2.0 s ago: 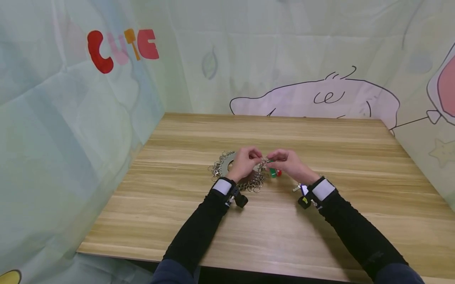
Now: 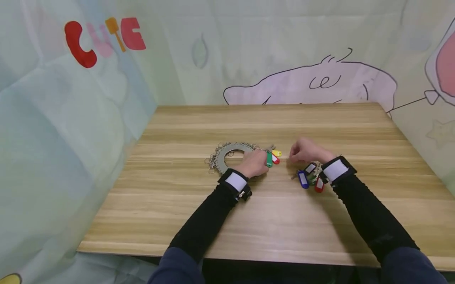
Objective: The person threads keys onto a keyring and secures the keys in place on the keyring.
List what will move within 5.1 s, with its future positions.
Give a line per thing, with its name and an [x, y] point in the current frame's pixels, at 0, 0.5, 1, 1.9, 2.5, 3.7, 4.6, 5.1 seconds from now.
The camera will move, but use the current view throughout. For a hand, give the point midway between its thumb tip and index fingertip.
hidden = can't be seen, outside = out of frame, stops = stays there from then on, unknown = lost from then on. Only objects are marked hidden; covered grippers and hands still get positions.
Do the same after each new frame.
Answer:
key with blue tag: [303, 179] [300, 175] [281, 154] [273, 163] [273, 160] [270, 164] stops
left hand: [254, 167] [256, 162] [254, 159] [253, 158] [250, 155] stops
right hand: [282, 160] [286, 165] [264, 148] [253, 158] [254, 154] [251, 158] stops

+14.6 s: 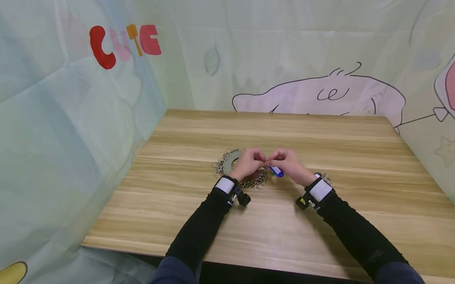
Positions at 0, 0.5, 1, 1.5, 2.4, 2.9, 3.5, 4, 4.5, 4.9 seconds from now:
key with blue tag: [277, 170] [276, 171] [277, 172] [277, 172] [279, 172] [279, 173] [275, 164] [279, 152] stops
right hand: [258, 162] [258, 161] [257, 163] [258, 162] [259, 165] [260, 169] [261, 163] [268, 152] stops

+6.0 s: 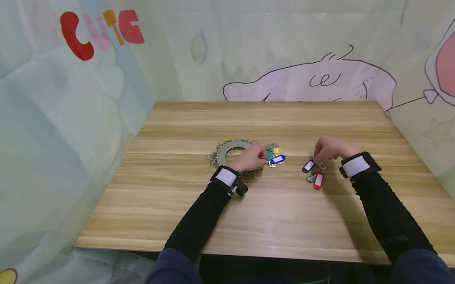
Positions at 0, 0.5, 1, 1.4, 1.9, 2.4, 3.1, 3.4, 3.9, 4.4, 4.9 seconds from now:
key with black tag: [309, 166] [303, 150] [288, 155] [272, 162] [271, 163] stops
left hand: [255, 162] [250, 157] stops
right hand: [305, 160] [296, 148] [267, 147] [252, 155] stops

